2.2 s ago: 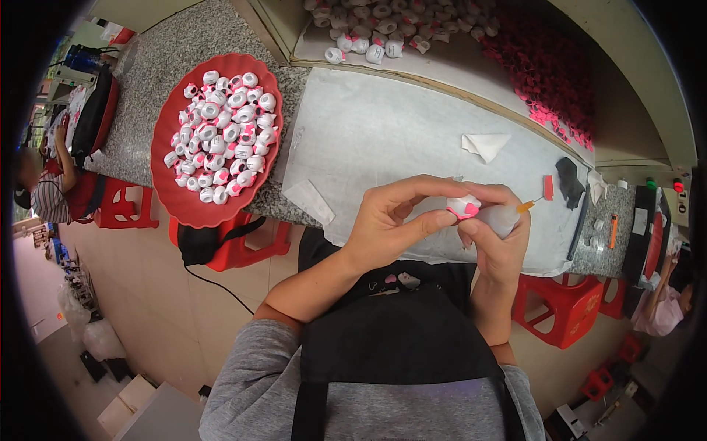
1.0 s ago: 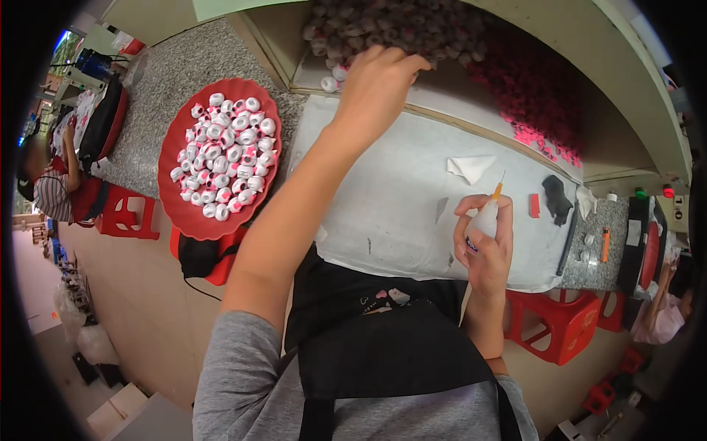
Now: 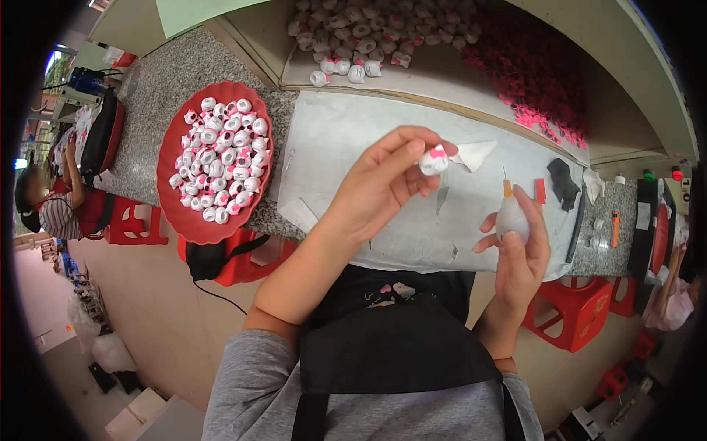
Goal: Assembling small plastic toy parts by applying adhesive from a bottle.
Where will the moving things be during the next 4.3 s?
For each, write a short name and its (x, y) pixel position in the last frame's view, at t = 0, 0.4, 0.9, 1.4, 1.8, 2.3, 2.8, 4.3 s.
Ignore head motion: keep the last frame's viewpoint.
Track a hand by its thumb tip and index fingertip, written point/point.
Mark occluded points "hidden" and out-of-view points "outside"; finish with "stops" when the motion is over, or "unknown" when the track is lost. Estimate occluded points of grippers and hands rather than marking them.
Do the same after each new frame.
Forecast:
glue bottle with orange needle tip: (511, 218) (541, 245) (499, 277) (493, 276) (498, 276) (496, 276) (494, 277) (500, 115)
white and pink toy head: (433, 161) (433, 201) (429, 202) (431, 204) (431, 206) (435, 207) (436, 211) (388, 167)
left hand: (417, 142)/(433, 139) (426, 215)/(433, 187) (428, 222)/(427, 181) (429, 225)/(429, 186) (430, 226)/(431, 185) (432, 229)/(434, 189) (434, 231)/(441, 198) (390, 185)/(381, 150)
right hand: (508, 231)/(513, 196) (540, 260)/(560, 232) (468, 293)/(521, 272) (464, 296)/(514, 271) (472, 294)/(520, 271) (471, 294)/(517, 272) (464, 293)/(513, 271) (472, 118)/(475, 119)

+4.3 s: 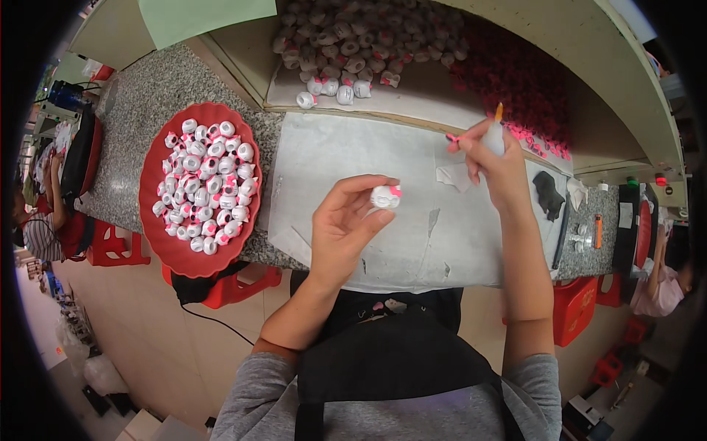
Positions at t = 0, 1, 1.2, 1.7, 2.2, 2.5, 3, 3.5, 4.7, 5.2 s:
glue bottle with orange needle tip: (494, 138) (485, 246) (480, 251) (482, 261) (482, 258) (481, 255) (464, 244) (491, 248) (482, 255) (507, 253)
white and pink toy head: (386, 196) (433, 237) (429, 238) (441, 257) (445, 252) (442, 248) (423, 238) hidden hidden hidden
small pink plastic part: (452, 139) (436, 244) (431, 247) (440, 265) (443, 260) (440, 257) (423, 246) hidden hidden hidden
left hand: (388, 214)/(378, 179) (424, 251)/(433, 230) (427, 256)/(429, 227) (430, 269)/(437, 252) (431, 265)/(443, 239) (427, 262)/(439, 235) (401, 250)/(406, 228) (440, 75)/(446, 54) (444, 84)/(450, 70) (497, 65)/(496, 46)
right hand: (466, 141)/(468, 141) (447, 246)/(453, 241) (442, 247)/(452, 240) (437, 269)/(447, 241) (442, 265)/(451, 236) (442, 262)/(446, 232) (431, 254)/(434, 222) (467, 252)/(479, 208) (477, 265)/(482, 237) (502, 260)/(503, 234)

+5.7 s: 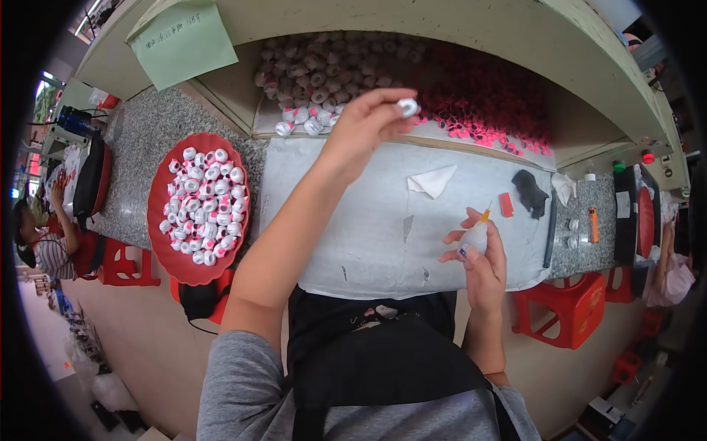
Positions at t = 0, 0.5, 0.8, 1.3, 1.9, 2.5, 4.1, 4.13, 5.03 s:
glue bottle with orange needle tip: (474, 239) (496, 246) (465, 283) (454, 297) (452, 299) (453, 300) (460, 135) (457, 124) (440, 205)
white and pink toy head: (408, 107) (390, 224) (385, 240) (387, 240) (388, 241) (391, 244) (328, 213) (327, 213) (383, 227)
left hand: (404, 108)/(413, 99) (390, 239)/(390, 220) (386, 256)/(384, 230) (388, 258)/(383, 223) (389, 261)/(384, 226) (390, 263)/(387, 228) (334, 230)/(318, 198) (336, 230)/(320, 198) (385, 246)/(380, 212)
right hand: (471, 249)/(472, 212) (496, 262)/(513, 231) (459, 301)/(490, 269) (429, 315)/(475, 286) (430, 313)/(472, 291) (425, 315)/(472, 295) (440, 147)/(446, 129) (437, 132)/(443, 117) (410, 214)/(409, 194)

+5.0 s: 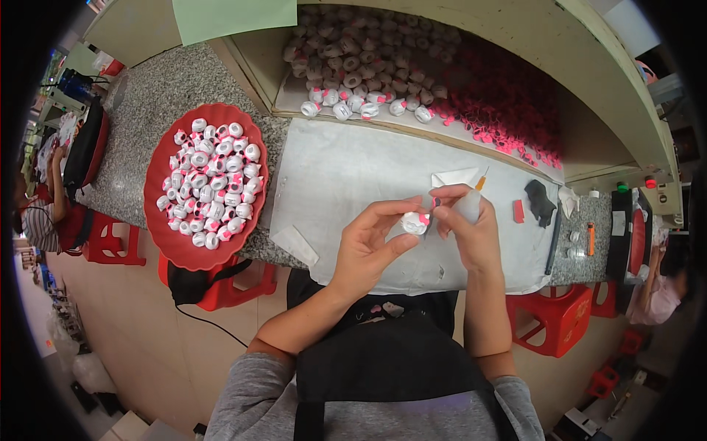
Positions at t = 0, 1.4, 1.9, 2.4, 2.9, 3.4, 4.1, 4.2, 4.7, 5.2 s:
glue bottle with orange needle tip: (467, 206) (480, 256) (474, 262) (473, 260) (470, 195) (481, 227) (458, 249) (458, 249) (460, 253) (469, 237)
white and pink toy head: (415, 223) (436, 246) (441, 260) (440, 255) (409, 222) (410, 226) (425, 242) (425, 242) (427, 257) hidden
small pink plastic part: (435, 203) (436, 254) (441, 267) (439, 262) (413, 229) (413, 234) (424, 250) (424, 250) (427, 265) hidden
folded white tissue: (453, 179) (453, 179) (453, 179) (453, 179) (446, 191) (451, 228) (466, 180) stops
left hand: (415, 242)/(413, 206) (433, 263)/(440, 237) (431, 270)/(440, 250) (429, 265)/(439, 245) (402, 234)/(405, 208) (401, 238)/(403, 210) (414, 256)/(420, 228) (413, 256)/(420, 228) (418, 274)/(422, 249) (283, 173)/(273, 144)
right hand: (438, 212)/(437, 192) (444, 259)/(461, 240) (436, 274)/(445, 248) (438, 269)/(448, 239) (462, 197)/(465, 187) (455, 230)/(459, 215) (426, 255)/(428, 226) (426, 254)/(427, 225) (433, 266)/(430, 239) (449, 240)/(454, 201)

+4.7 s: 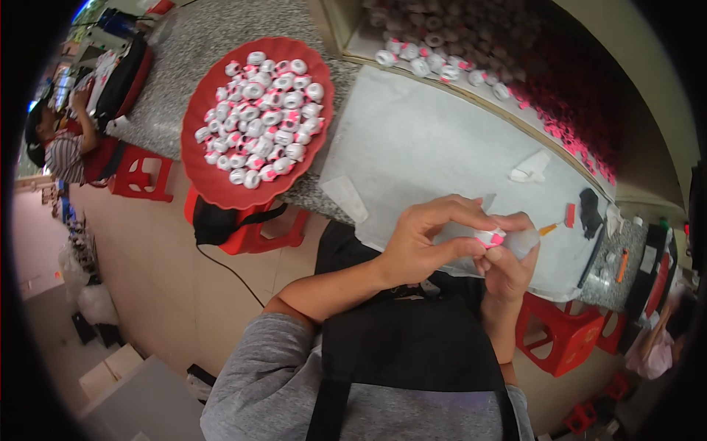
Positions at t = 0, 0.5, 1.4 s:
glue bottle with orange needle tip: (523, 241) (527, 228) (576, 254)
white and pink toy head: (502, 92) (502, 92) (496, 193)
left hand: (477, 253)/(488, 227) (354, 114)/(350, 79) (495, 208)/(501, 185)
right hand: (493, 249)/(495, 219) (508, 226)/(520, 187) (570, 266)/(577, 245)

